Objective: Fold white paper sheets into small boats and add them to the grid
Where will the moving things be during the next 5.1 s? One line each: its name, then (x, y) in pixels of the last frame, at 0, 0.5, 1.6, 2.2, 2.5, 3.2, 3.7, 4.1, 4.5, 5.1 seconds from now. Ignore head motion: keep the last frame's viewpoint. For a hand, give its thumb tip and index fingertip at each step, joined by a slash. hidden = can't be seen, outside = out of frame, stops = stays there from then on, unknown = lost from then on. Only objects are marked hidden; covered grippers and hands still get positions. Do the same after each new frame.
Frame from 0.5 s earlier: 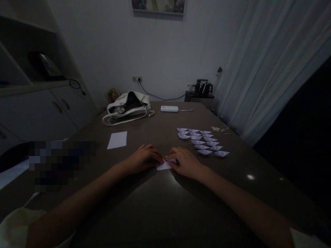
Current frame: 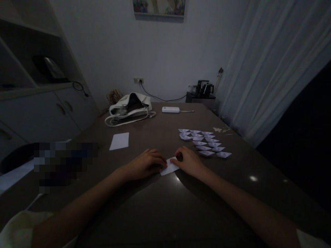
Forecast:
right hand: (172, 160)/(175, 157) (172, 159)/(172, 159) (173, 168)/(170, 169) stops

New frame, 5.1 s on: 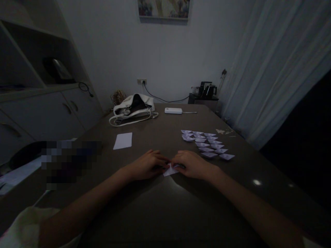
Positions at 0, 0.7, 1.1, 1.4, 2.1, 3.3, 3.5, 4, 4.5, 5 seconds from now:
left hand: (164, 171)/(171, 170) (164, 171)/(171, 170) (163, 171)/(170, 170) (164, 171)/(170, 170) (167, 180)/(171, 170) (166, 174)/(171, 166) (165, 171)/(170, 166) (169, 169)/(171, 166) (169, 169)/(171, 168) (164, 169)/(170, 171)
right hand: (177, 168)/(173, 169) (177, 169)/(177, 170) (178, 170)/(179, 170) (178, 170)/(181, 171) (177, 173)/(175, 167) (176, 174)/(176, 169) (175, 173)/(175, 169) (175, 166)/(175, 168) (176, 165)/(174, 166) (179, 165)/(174, 169)

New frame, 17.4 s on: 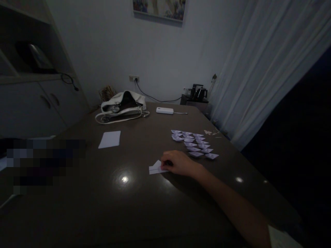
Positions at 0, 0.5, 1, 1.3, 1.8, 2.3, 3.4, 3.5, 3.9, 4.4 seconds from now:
folded white paper: (158, 168) (158, 167) (159, 167) (160, 166) (159, 163) stops
right hand: (165, 167)/(163, 168) (165, 167)/(163, 168) (165, 166)/(162, 166) (165, 166)/(163, 161) (162, 163)/(163, 164) (164, 166)/(164, 166) (165, 164)/(161, 167) (164, 165)/(162, 168) (164, 166)/(161, 169) (172, 163)/(169, 166)

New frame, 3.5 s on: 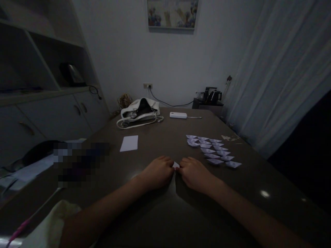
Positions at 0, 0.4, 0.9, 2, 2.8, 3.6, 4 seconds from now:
left hand: (172, 173)/(172, 174) (171, 174)/(170, 176) (165, 171)/(164, 175) (172, 168)/(170, 170) (172, 168)/(177, 165) (176, 167)/(179, 161) (177, 166)/(178, 161)
right hand: (182, 171)/(179, 173) (183, 172)/(179, 174) (191, 169)/(187, 172) (184, 167)/(182, 167) (179, 162)/(178, 161) (175, 163)/(181, 155) (175, 162)/(179, 155)

